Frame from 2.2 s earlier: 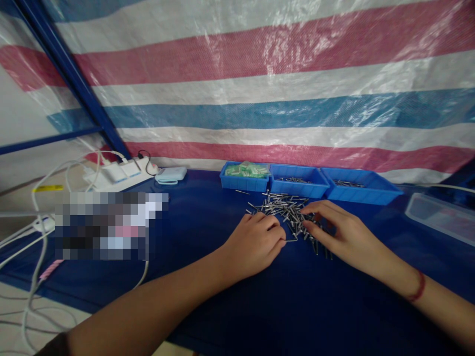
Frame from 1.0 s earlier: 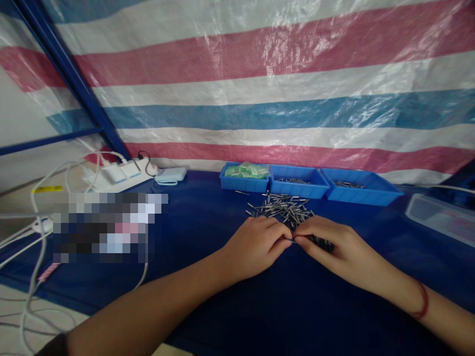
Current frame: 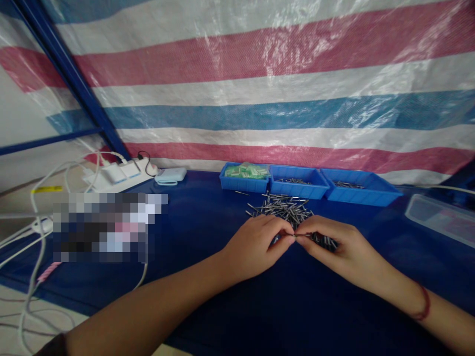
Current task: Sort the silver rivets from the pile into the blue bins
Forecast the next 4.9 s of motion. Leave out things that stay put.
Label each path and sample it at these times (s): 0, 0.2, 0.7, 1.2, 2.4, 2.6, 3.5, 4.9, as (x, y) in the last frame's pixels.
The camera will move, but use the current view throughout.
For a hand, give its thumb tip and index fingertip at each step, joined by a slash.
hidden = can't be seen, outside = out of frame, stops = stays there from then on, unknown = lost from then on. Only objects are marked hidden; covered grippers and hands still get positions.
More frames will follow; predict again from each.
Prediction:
left hand: (292, 240)/(294, 238) (293, 242)/(292, 239) (296, 244)/(296, 243) (297, 238)/(296, 241) (283, 240)/(285, 240) (281, 240)/(279, 238) (292, 235)/(293, 237) unknown
right hand: (299, 240)/(295, 239) (300, 239)/(295, 237) (299, 235)/(296, 236) (303, 232)/(300, 235) (308, 220)/(302, 211) (306, 224)/(297, 216) (300, 236)/(294, 234) (298, 239)/(292, 238)

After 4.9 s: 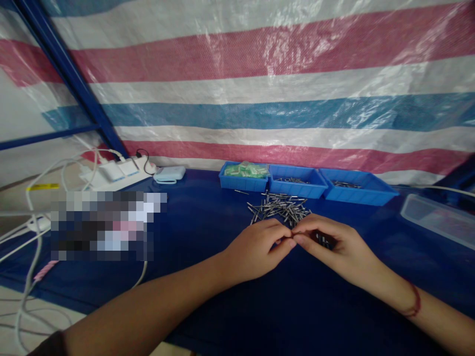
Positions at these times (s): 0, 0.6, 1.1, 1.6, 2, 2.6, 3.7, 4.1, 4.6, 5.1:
silver rivet: (292, 235) (292, 235) (292, 235) (291, 234) (288, 230) (327, 180) hidden hidden hidden hidden
right hand: (297, 238)/(292, 236) (297, 238)/(292, 235) (297, 236)/(292, 234) (297, 236)/(294, 235) (300, 232)/(294, 231) (331, 193)/(326, 198) (304, 219)/(302, 228) (303, 222)/(303, 231) (303, 224)/(300, 231) (297, 234)/(291, 227)

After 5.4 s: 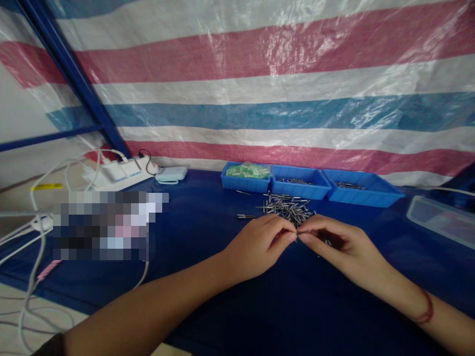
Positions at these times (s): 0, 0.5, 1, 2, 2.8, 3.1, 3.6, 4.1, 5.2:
silver rivet: (298, 233) (298, 234) (297, 234) (331, 179) hidden hidden hidden hidden hidden
left hand: (294, 236)/(298, 238) (297, 241)/(298, 241) (299, 243)/(298, 245) (290, 229)/(290, 215) (293, 247)/(295, 246) (291, 245)/(288, 243) (300, 237)/(298, 239) (298, 233)/(299, 234) (301, 235)/(301, 232)
right hand: (301, 237)/(296, 234) (301, 237)/(296, 233) (301, 235)/(298, 235) (339, 191)/(334, 199) (316, 211)/(311, 209) (314, 213)/(309, 211) (298, 245)/(295, 242) (305, 232)/(303, 235) (308, 232)/(302, 228)

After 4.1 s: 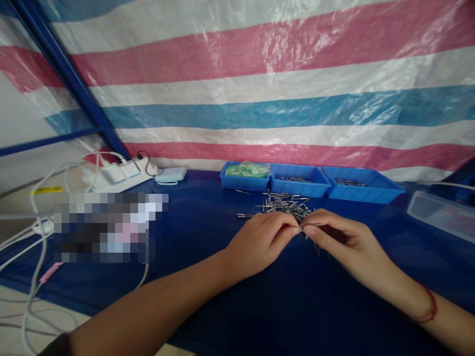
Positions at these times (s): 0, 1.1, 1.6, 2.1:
silver rivet: (301, 229) (299, 228) (295, 227) (348, 181)
left hand: (297, 231)/(298, 232) (299, 234)/(300, 230) (294, 230)/(292, 227) (290, 232)/(296, 222)
right hand: (304, 230)/(302, 233) (307, 230)/(301, 226) (303, 233)/(296, 231) (359, 175)/(351, 189)

